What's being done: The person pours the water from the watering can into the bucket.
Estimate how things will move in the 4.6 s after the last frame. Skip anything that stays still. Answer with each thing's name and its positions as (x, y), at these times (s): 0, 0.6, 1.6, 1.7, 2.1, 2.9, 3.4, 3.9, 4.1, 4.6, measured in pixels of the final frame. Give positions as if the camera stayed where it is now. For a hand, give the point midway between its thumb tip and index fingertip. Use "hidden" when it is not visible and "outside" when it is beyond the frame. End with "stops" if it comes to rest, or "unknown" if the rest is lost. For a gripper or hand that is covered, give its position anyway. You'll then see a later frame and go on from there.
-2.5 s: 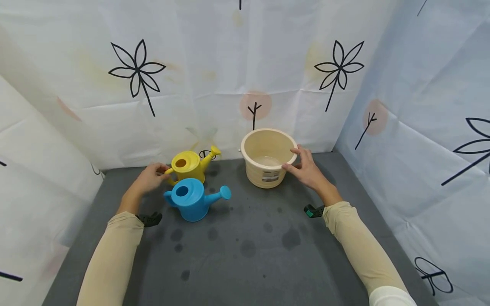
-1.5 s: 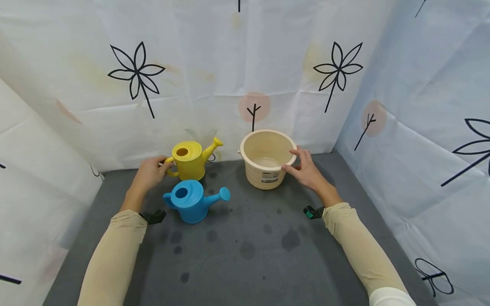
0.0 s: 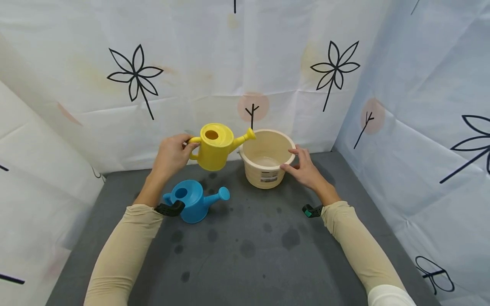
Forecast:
yellow watering can: (216, 147) (223, 150) (224, 149) (224, 149) (226, 148) (232, 145) (233, 144) stops
left hand: (195, 143) (205, 145) (210, 137) (211, 135) (216, 131) (224, 125) (223, 123) (226, 121) stops

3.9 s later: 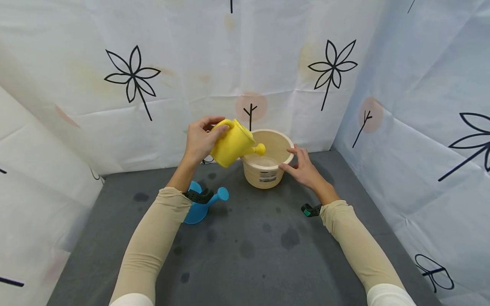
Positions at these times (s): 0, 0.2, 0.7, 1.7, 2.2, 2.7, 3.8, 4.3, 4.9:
left hand: (224, 122) (225, 122) (227, 121) (231, 120) (232, 119) (233, 118) stops

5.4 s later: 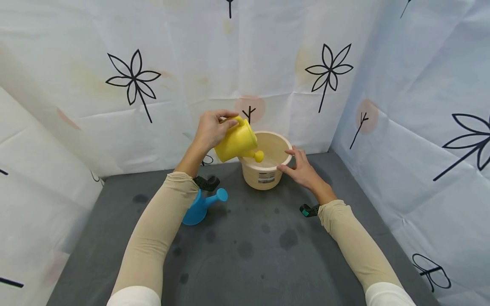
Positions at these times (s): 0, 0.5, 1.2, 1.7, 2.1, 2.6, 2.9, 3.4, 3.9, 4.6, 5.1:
yellow watering can: (237, 139) (239, 140) (239, 140) (240, 140) (240, 139) (240, 140) (240, 140) (242, 139) (246, 139) (248, 132) (247, 131)
left hand: (236, 118) (239, 119) (241, 118) (243, 119) (242, 118) (244, 118) (244, 117) (248, 117) (252, 117) (253, 109) (252, 107)

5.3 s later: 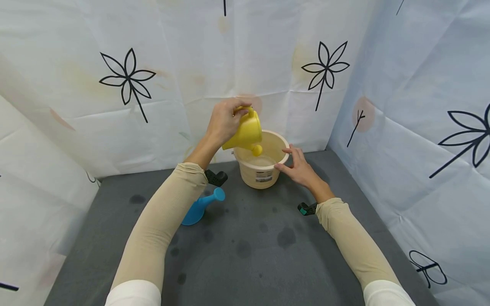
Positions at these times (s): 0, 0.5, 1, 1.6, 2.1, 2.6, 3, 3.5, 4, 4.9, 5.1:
yellow watering can: (243, 130) (243, 132) (244, 131) (245, 130) (245, 129) (244, 128) (244, 126) (244, 123) (244, 123) (230, 134) (229, 136)
left hand: (249, 106) (250, 109) (253, 108) (256, 108) (255, 106) (255, 105) (254, 103) (255, 99) (251, 99) (214, 109) (212, 112)

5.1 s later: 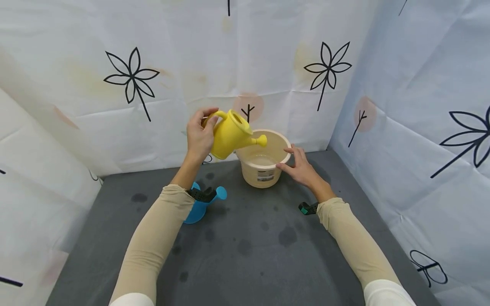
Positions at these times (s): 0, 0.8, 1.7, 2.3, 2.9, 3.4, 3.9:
yellow watering can: (231, 135) (229, 144) (214, 151) (188, 157) (182, 165) (185, 168) (187, 170)
left hand: (215, 112) (216, 122) (193, 141) (164, 154) (158, 166) (162, 170) (164, 172)

